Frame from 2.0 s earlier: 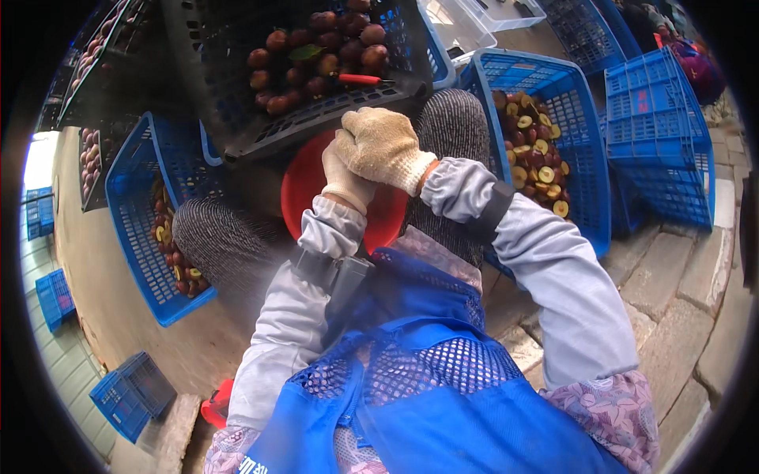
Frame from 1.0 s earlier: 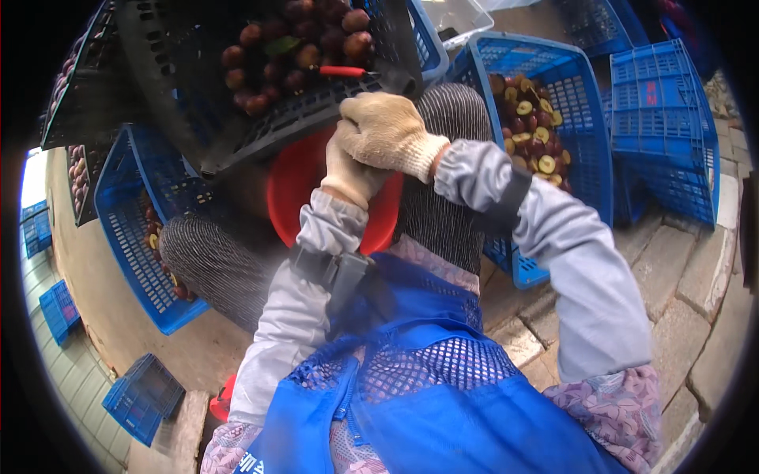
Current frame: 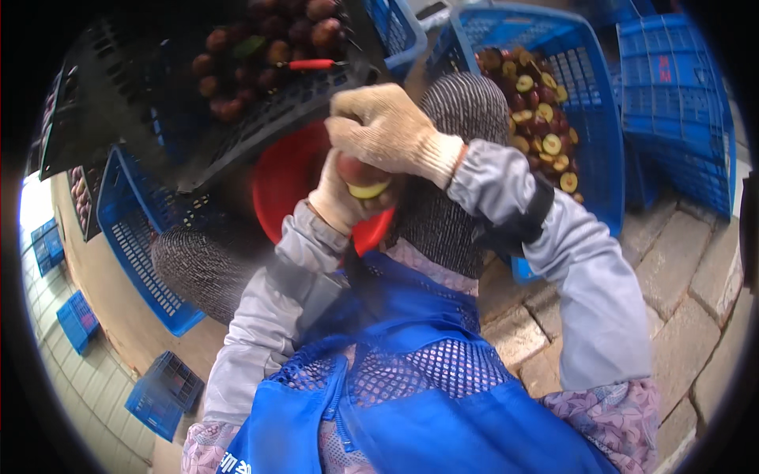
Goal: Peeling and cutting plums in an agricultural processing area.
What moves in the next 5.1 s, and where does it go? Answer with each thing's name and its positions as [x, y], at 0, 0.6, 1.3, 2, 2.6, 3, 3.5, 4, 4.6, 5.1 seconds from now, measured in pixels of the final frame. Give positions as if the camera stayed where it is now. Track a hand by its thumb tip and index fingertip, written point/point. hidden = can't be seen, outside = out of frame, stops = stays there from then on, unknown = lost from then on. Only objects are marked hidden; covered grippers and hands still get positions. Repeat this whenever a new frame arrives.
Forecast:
red-handled curved knife: [313, 64] [313, 64] [313, 64] [304, 63] [298, 48] [320, 84] [318, 162] [340, 160] [329, 175] [322, 174]
dark red plum: [363, 174] [332, 209] [307, 214] [105, 260] hidden hidden hidden hidden hidden hidden
red-yellow plum: hidden hidden hidden hidden hidden [209, 91] [266, 181] [290, 194] [299, 194] [284, 198]
left hand: [350, 130]/[388, 144] [329, 171]/[362, 156] [298, 166]/[328, 177] [102, 247]/[96, 239] [257, 111]/[244, 95] [179, 85]/[221, 67] [225, 166]/[265, 157] [251, 180]/[288, 168] [264, 172]/[299, 165] [263, 184]/[286, 176]
right hand: [329, 135]/[342, 131] [314, 223]/[304, 206] [306, 219]/[293, 193] [317, 70]/[321, 58] [319, 72]/[319, 72] [312, 130]/[301, 120] [330, 195]/[318, 209] [342, 193]/[332, 203] [325, 211]/[332, 202] [312, 204]/[313, 202]

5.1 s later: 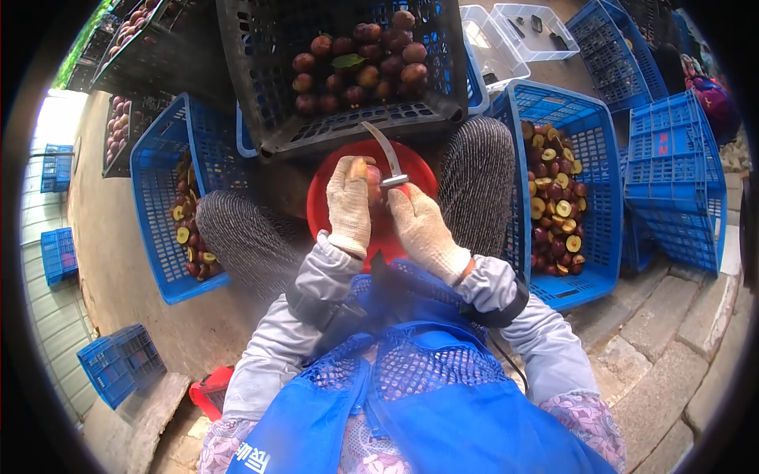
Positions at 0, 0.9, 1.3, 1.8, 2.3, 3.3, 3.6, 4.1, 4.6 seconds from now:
red-handled curved knife: [397, 177] [390, 187] [393, 202] [389, 182] [397, 153] [419, 199] [421, 201] [386, 89] [405, 101]
red-yellow plum: [369, 181] [359, 180] [371, 192] [378, 175] [393, 162] [381, 178] [375, 177] [349, 136] hidden
left hand: [360, 162]/[374, 166] [334, 170]/[379, 158] [383, 201]/[386, 175] [393, 196]/[389, 174] [403, 167]/[408, 160] [394, 214]/[372, 151] [384, 212]/[369, 156] [320, 127]/[344, 121] [331, 112]/[340, 117]
right hand: [394, 192]/[388, 195] [404, 209]/[404, 203] [400, 228]/[406, 221] [403, 213]/[400, 203] [410, 200]/[410, 193] [426, 223]/[435, 221] [437, 224]/[447, 221] [407, 99]/[404, 94] [342, 110]/[348, 107]

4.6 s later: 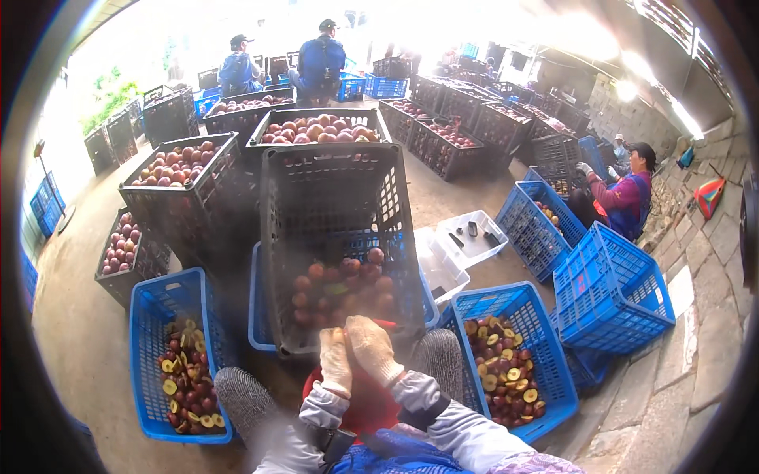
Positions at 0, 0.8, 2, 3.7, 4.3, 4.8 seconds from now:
red-yellow plum: hidden hidden hidden [343, 340] [310, 359] hidden
left hand: [336, 331]/[341, 335] [351, 340]/[354, 344] [340, 315]/[353, 321] [328, 312]/[347, 325] [283, 331]/[305, 340] [218, 300]/[213, 294]
right hand: [346, 331]/[347, 328] [352, 338]/[357, 340] [337, 318]/[345, 320] [396, 264]/[373, 287] [490, 326]/[495, 329] [380, 318]/[382, 315]

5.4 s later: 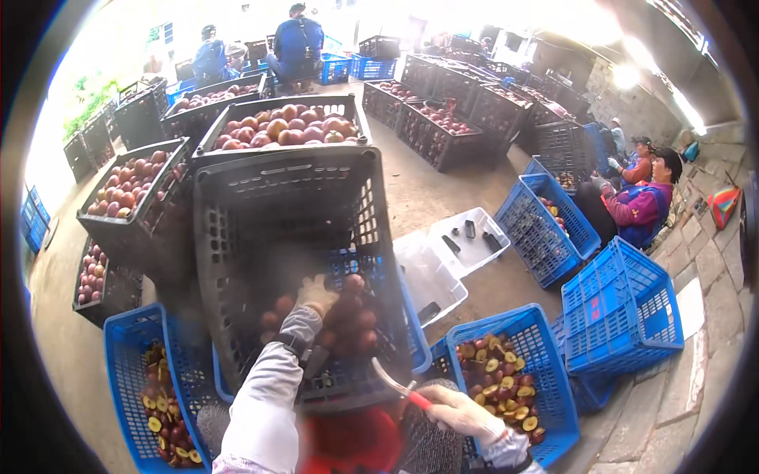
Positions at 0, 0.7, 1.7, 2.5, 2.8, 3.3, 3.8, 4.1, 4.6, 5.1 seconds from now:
red-handled curved knife: [407, 392] [430, 409] [393, 453] [378, 445] [373, 444] [397, 454] [377, 461] [382, 452] stops
large purple-red plum: hidden [347, 347] [362, 435] [352, 439] [345, 435] [345, 428] [347, 431] [353, 426] [360, 444] [364, 433]
left hand: [335, 293]/[324, 281] [319, 328]/[362, 331] [339, 423]/[363, 419] [359, 435]/[348, 420] [355, 433]/[337, 415] [310, 416]/[352, 412] [314, 420]/[354, 414] [323, 420]/[358, 415] [353, 446]/[369, 431] [366, 445]/[375, 421]
right hand: [429, 411]/[417, 398] [431, 405]/[422, 401] [394, 448]/[389, 450] [373, 449]/[373, 443] [367, 446]/[363, 440] [401, 446]/[390, 452] [381, 459]/[383, 451] [386, 456]/[387, 452] [382, 453]/[383, 443] [386, 446]/[379, 429]

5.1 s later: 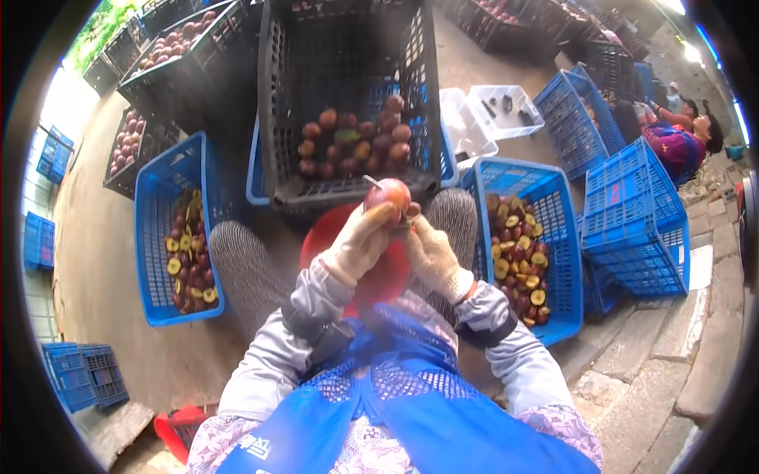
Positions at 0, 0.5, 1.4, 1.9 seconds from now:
red-handled curved knife: [401, 211] [405, 232] [403, 238] hidden
large purple-red plum: [388, 200] [391, 218] [387, 214] [377, 208]
left hand: [388, 210]/[400, 193] [405, 236]/[399, 208] [394, 224]/[396, 206] [386, 239]/[371, 194]
right hand: [404, 233]/[401, 215] [404, 247]/[406, 241] [403, 246]/[399, 239] [407, 251]/[409, 248]

